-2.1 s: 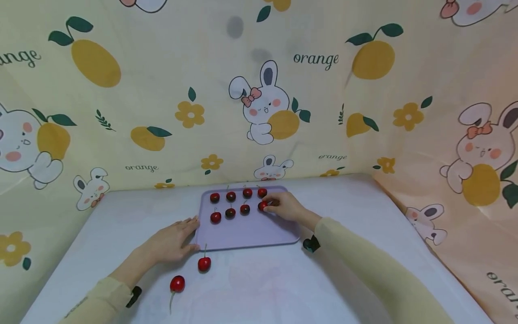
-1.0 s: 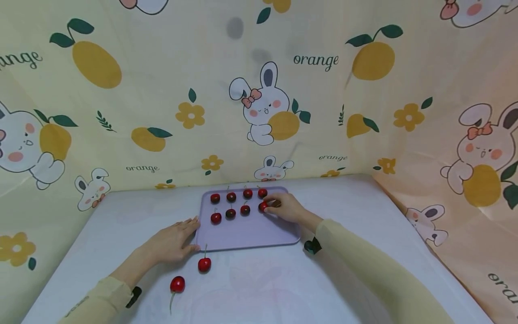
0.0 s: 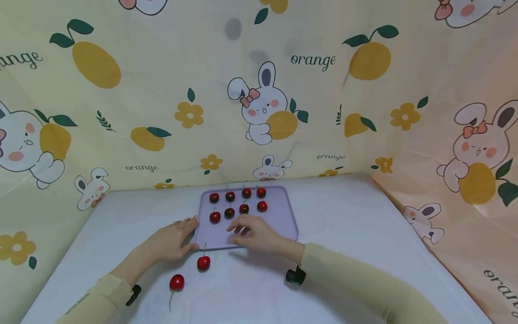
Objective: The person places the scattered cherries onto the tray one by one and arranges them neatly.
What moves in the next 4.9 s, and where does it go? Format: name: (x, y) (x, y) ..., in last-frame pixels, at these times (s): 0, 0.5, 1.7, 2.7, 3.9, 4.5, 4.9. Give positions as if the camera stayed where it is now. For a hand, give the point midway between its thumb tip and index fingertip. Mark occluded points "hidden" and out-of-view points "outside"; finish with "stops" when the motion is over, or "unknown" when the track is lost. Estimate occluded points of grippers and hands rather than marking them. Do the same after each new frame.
red cherry: (203, 263) (203, 263) (203, 266) (208, 253) (213, 239) stops
right hand: (234, 236) (214, 255) (206, 267) (211, 255) (216, 239) stops

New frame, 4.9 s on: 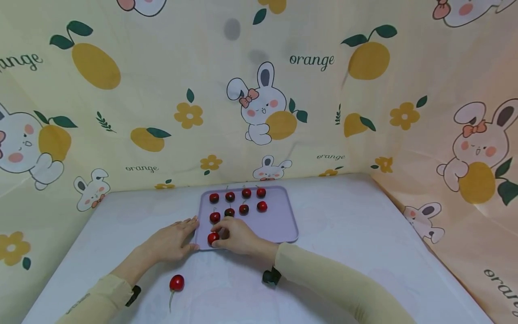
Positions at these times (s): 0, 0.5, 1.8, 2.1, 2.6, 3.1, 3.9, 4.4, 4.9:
red cherry: (176, 283) (176, 283) (173, 291) (174, 293) (176, 296) (179, 296) (198, 269) (214, 248) (224, 237)
right hand: (216, 238) (204, 253) (181, 289) (181, 292) (180, 297) (181, 298) (197, 273) (212, 250) (223, 239)

